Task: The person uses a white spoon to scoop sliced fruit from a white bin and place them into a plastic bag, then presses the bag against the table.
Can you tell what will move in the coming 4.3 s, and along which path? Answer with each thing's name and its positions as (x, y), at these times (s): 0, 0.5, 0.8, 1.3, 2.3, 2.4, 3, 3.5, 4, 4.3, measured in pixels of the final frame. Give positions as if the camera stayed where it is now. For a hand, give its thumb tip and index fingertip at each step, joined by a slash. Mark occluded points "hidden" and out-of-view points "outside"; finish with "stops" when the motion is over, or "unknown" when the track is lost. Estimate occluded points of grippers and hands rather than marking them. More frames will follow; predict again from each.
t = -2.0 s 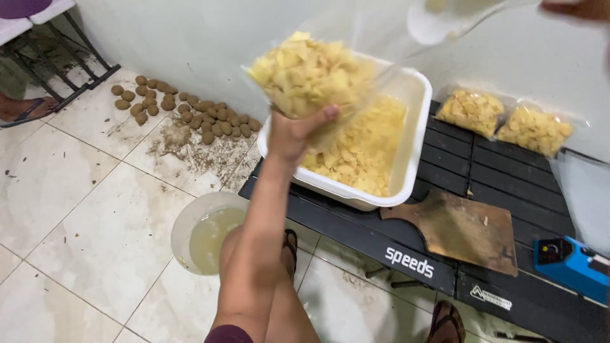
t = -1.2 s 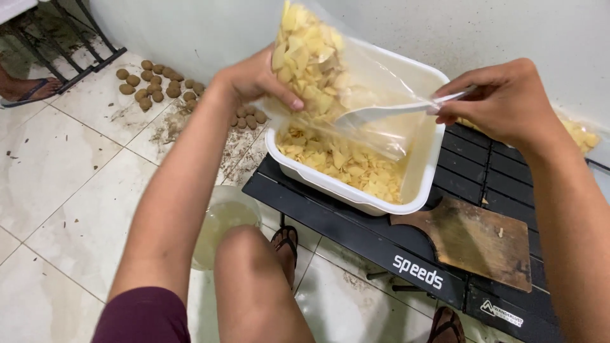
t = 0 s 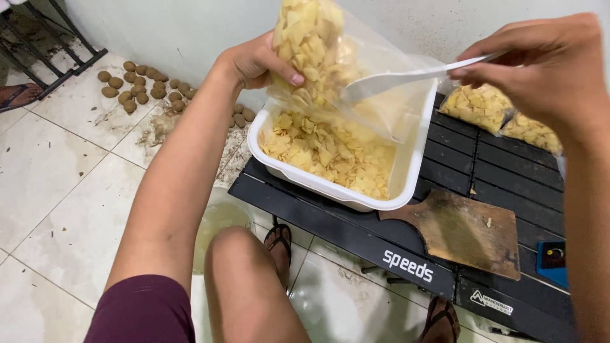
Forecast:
clear plastic bag of yellow slices: (334, 65) (329, 69) (320, 70) (324, 70) (322, 70) (322, 71) (322, 69) (320, 68) stops
white plastic spoon: (415, 75) (420, 109) (389, 107) (384, 108) (381, 109) (381, 109) (379, 108) (376, 109) (372, 108) (371, 107)
left hand: (299, 86)/(323, 53) (291, 85)/(315, 53) (290, 85)/(311, 47) (292, 85)/(307, 58) (290, 85)/(307, 54) (290, 85)/(307, 53) (291, 84)/(307, 55) (291, 82)/(307, 56) (290, 78)/(304, 56) (291, 76)/(306, 55)
right hand: (451, 68)/(459, 54) (468, 102)/(467, 88) (425, 104)/(427, 96) (420, 102)/(423, 96) (416, 102)/(419, 99) (415, 103)/(418, 98) (415, 102)/(418, 99) (414, 103)/(414, 101) stops

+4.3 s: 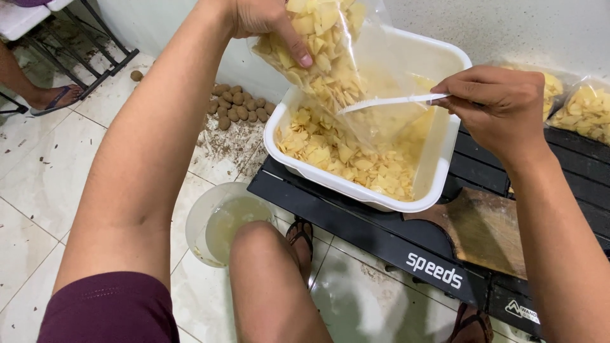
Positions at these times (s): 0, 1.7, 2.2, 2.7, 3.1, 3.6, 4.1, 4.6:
clear plastic bag of yellow slices: (334, 57) (346, 65) (408, 68) (538, 185) (545, 215) (567, 237) (582, 268) (557, 255)
white plastic spoon: (393, 100) (410, 85) (515, 102) outside outside outside outside (603, 216)
left hand: (305, 70)/(322, 46) (311, 79)/(336, 43) (377, 109)/(380, 62) (456, 212)/(522, 188) (468, 215)/(517, 198) (521, 265)/(490, 184) (522, 270)/(511, 221) (526, 268)/(526, 211)
right hand: (437, 92)/(438, 92) (455, 73)/(463, 70) unknown

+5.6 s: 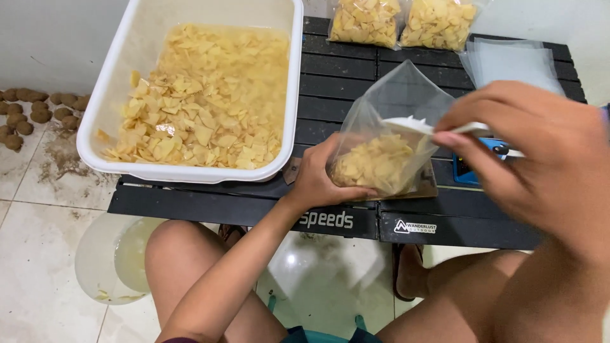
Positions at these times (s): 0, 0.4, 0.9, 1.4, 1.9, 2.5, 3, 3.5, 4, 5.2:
clear plastic bag of yellow slices: (386, 145) (384, 147) (382, 154) (389, 148) (394, 142) (393, 165) (390, 156) (392, 165) (387, 148) (387, 150)
white plastic spoon: (429, 130) (421, 151) (404, 145) (432, 123) (446, 117) (440, 137) (439, 145) (427, 146) (435, 137) (462, 126)
wooden cutting board: (376, 173) (376, 173) (376, 173) (376, 173) (382, 170) (377, 198) (370, 186) stops
left hand: (375, 195)/(362, 141) (374, 199)/(359, 142) (364, 177)/(354, 150) (378, 210)/(365, 137) (363, 218)/(355, 131) (354, 232)/(349, 155) (371, 220)/(365, 155) (383, 217)/(377, 155) (366, 196)/(372, 135) (338, 158)/(351, 135)
right hand: (433, 131)/(443, 133) (435, 143)/(437, 145) (403, 140)/(416, 149) (442, 95)/(426, 118) (459, 82)/(449, 105) (453, 100)/(444, 127) (446, 121)/(448, 144) (437, 142)/(431, 146) (452, 123)/(448, 127) (512, 79)/(496, 95)

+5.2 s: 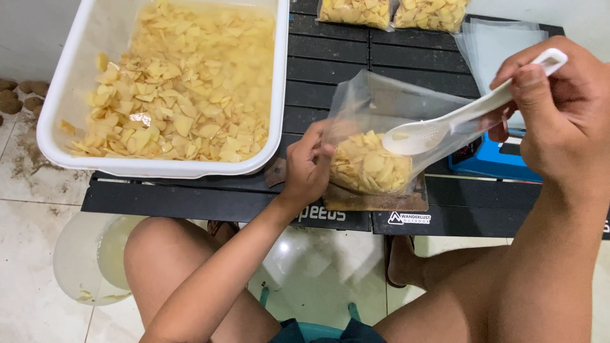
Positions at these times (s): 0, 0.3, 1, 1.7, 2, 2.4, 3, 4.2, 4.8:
white plastic spoon: (462, 114) (441, 114) (456, 126) (432, 140) (434, 136) (428, 136) (426, 136) (427, 122) (438, 132)
left hand: (329, 150)/(343, 124) (369, 209)/(359, 127) (372, 193)/(354, 132) (372, 199)/(357, 133) (371, 189)/(356, 134) (370, 191)/(358, 132) (369, 191)/(358, 135) (369, 191)/(359, 134) (368, 192)/(363, 133)
right hand: (520, 62)/(500, 81) (473, 69)/(458, 95) (499, 103)/(468, 110) (461, 109)/(445, 120) (477, 90)/(462, 109) (470, 91)/(457, 103) (460, 112)/(450, 110) (446, 119)/(444, 118) (464, 118)/(456, 117)

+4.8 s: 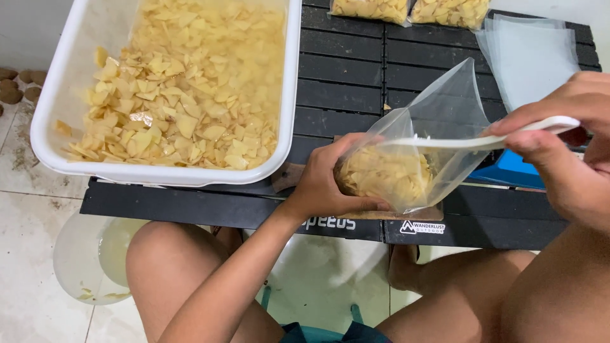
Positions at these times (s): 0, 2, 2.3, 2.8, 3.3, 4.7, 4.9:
clear plastic bag of yellow slices: (402, 154) (409, 150) (407, 152) (407, 155) (409, 139) (401, 141) (404, 145)
white plastic spoon: (467, 144) hidden (533, 105) (575, 128) outside (581, 153) (568, 161)
left hand: (387, 207)/(382, 141) (389, 206)/(382, 142) (387, 207)/(379, 149) (371, 192)/(375, 140) (342, 142)/(350, 139) (338, 146)/(342, 151) (379, 203)/(354, 127)

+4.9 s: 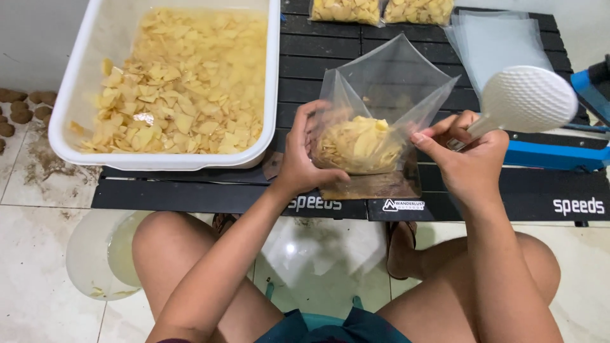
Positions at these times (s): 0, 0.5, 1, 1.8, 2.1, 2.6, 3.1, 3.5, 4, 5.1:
white plastic spoon: (496, 116) (417, 123) (409, 143) stops
left hand: (351, 172)/(328, 110) (361, 177)/(342, 126) (363, 177)/(344, 123) (364, 177)/(347, 123) (364, 177)/(346, 122) (362, 180)/(344, 121) (351, 174)/(345, 122) (323, 131)/(332, 131) (320, 127)/(331, 119) (318, 138)/(326, 135)
right hand: (415, 134)/(464, 151) (437, 145)/(443, 161) (466, 171)/(466, 167) (443, 162)/(451, 166) (445, 162)/(450, 169) (393, 90)/(399, 93) (412, 130)/(421, 90) (416, 131)/(420, 131) (439, 120)/(443, 126) (441, 122)/(445, 127)

